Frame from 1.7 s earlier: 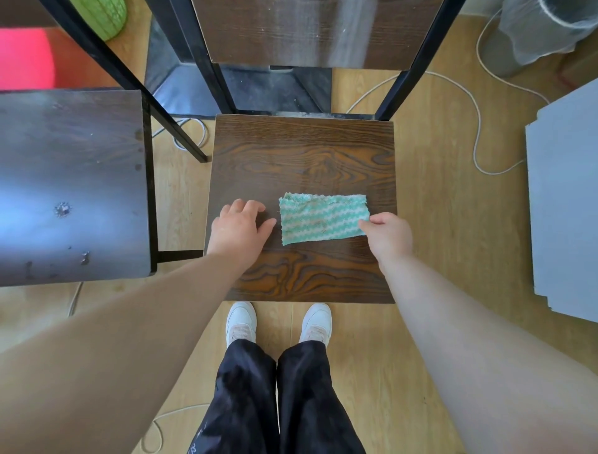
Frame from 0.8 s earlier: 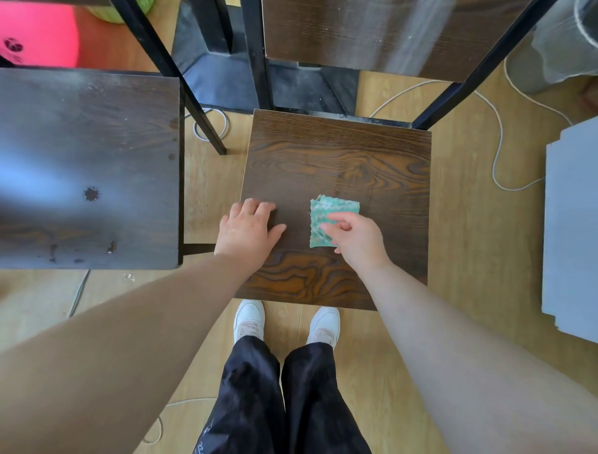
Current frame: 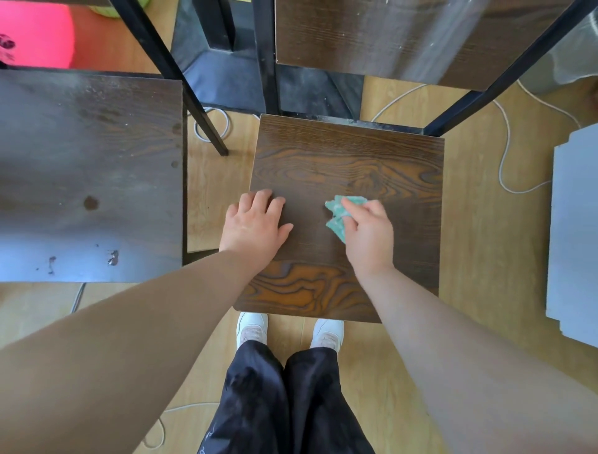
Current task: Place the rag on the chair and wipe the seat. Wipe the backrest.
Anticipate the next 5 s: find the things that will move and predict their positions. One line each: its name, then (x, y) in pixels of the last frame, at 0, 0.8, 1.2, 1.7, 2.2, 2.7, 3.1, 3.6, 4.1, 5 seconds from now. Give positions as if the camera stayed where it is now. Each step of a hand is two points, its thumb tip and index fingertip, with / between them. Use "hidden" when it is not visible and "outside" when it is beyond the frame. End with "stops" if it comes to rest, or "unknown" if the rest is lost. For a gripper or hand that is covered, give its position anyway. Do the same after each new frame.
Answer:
teal and white striped rag: (343, 214) (341, 215) (315, 286) (362, 263) outside outside outside outside (262, 70) outside
left hand: (288, 221)/(278, 196) (283, 220)/(278, 189) (276, 258)/(269, 224) (296, 239)/(285, 199) (318, 112)/(294, 59) (282, 81)/(263, 28) (243, 37)/outside (230, 55)/(219, 1) (232, 97)/(218, 52) (259, 60)/(239, 4)
right hand: (351, 215)/(348, 196) (349, 224)/(337, 207) (322, 296)/(310, 276) (372, 267)/(364, 242) outside outside outside outside (276, 79)/(262, 74) outside

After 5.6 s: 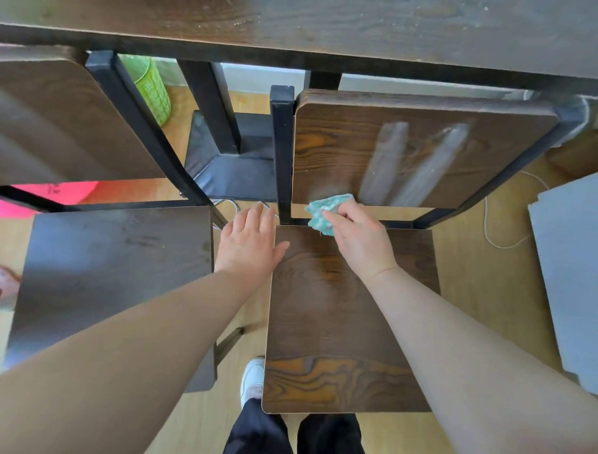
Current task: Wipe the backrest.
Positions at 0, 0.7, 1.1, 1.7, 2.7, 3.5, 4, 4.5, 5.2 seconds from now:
teal and white striped rag: (327, 212) (405, 111) (380, 154) (364, 203) (379, 185) (449, 160) (437, 168) (395, 217) (491, 104)
left hand: (285, 238)/(267, 203) (317, 232)/(294, 195) (326, 242)/(307, 204) (330, 248)/(311, 208) (341, 239)/(324, 197) (358, 232)/(345, 185) (356, 251)/(343, 210) (347, 256)/(335, 216) (345, 269)/(334, 226)
right hand: (322, 226)/(322, 221) (407, 136)/(410, 112) (384, 162)/(388, 163) (366, 211)/(369, 217) (389, 188)/(377, 191) (462, 181)/(454, 158) (445, 182)/(438, 169) (399, 231)/(393, 215) (505, 124)/(500, 104)

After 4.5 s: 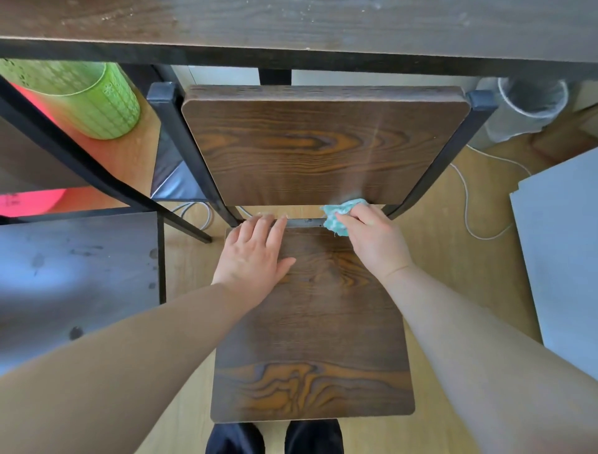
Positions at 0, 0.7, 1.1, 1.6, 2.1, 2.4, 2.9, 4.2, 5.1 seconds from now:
teal and white striped rag: (342, 215) (392, 92) (350, 204) (353, 199) (318, 137) (313, 218) (391, 193) (408, 208) (401, 209)
left hand: (289, 259)/(275, 218) (283, 274)/(270, 229) (283, 272)/(270, 231) (276, 270)/(260, 228) (269, 260)/(254, 217) (264, 268)/(249, 226) (302, 263)/(286, 218) (351, 252)/(334, 204) (335, 259)/(319, 221)
right hand: (347, 230)/(340, 213) (408, 113)/(401, 92) (359, 212)/(352, 205) (365, 212)/(357, 194) (328, 149)/(324, 135) (319, 226)/(315, 214) (410, 204)/(403, 184) (424, 218)/(415, 205) (415, 216)/(405, 208)

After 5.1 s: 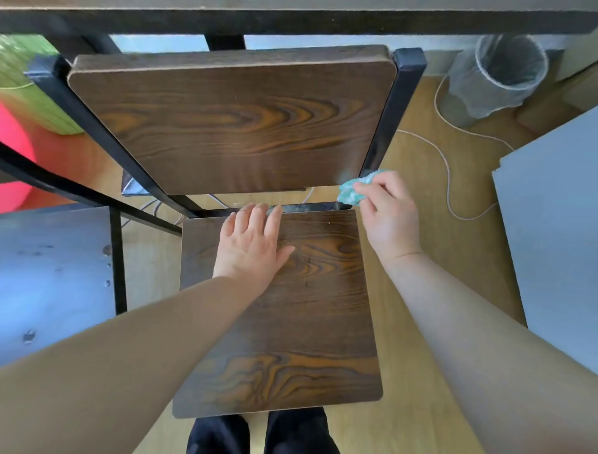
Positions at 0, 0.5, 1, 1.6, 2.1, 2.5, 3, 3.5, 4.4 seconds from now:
teal and white striped rag: (356, 189) (346, 209) (328, 73) (218, 152) (220, 182) (231, 85) (129, 122) (151, 188) (326, 264)
left hand: (290, 246)/(271, 206) (274, 250)/(256, 211) (261, 225)/(240, 178) (215, 246)/(196, 207) (182, 248)/(161, 205) (165, 243)/(143, 193) (149, 250)/(131, 208) (140, 247)/(122, 205) (245, 278)/(233, 235)
right hand: (370, 196)/(359, 188) (359, 213)/(353, 201) (361, 80)/(352, 55) (229, 162)/(229, 147) (227, 190)/(228, 173) (248, 88)/(252, 66) (138, 129)/(142, 114) (163, 195)/(159, 183) (337, 270)/(331, 256)

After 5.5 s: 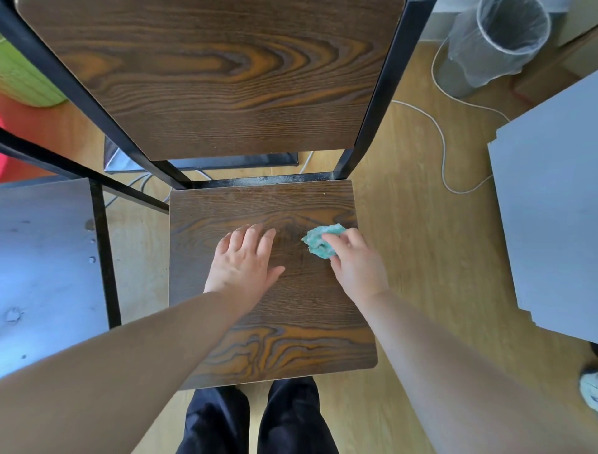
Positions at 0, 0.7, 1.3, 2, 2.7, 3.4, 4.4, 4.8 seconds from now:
teal and white striped rag: (322, 240) (335, 224) (330, 214) (263, 185) (192, 207) outside outside outside
left hand: (282, 263)/(268, 225) (270, 261)/(255, 223) (265, 260)/(251, 224) (213, 253)/(196, 219) (138, 275)/(116, 240) (169, 129)/(126, 44) (53, 164)/(2, 97) (53, 176)/(8, 113)
right hand: (333, 258)/(329, 235) (354, 224)/(346, 212) (334, 229)/(340, 212) (263, 195)/(270, 178) (197, 212)/(203, 195) outside outside outside

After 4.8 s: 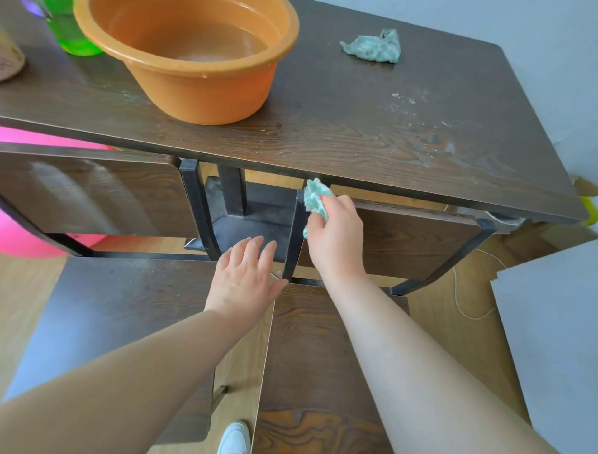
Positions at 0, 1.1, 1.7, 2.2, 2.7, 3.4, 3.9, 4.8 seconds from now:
teal and white striped rag: (316, 200) (405, 257) (307, 272) (399, 322) (367, 313) (286, 342) (410, 387) (271, 349)
left hand: (286, 276)/(269, 238) (314, 301)/(299, 268) (283, 320)/(270, 288) (314, 328)/(300, 296) (299, 332)/(285, 302) (268, 367)/(254, 335) (319, 383)/(309, 346) (251, 371)/(238, 338)
right hand: (317, 207)/(321, 194) (407, 265)/(410, 254) (315, 283)/(309, 270) (405, 328)/(405, 317) (371, 318)/(372, 308) (300, 346)/(288, 335) (419, 396)/(408, 378) (279, 357)/(269, 342)

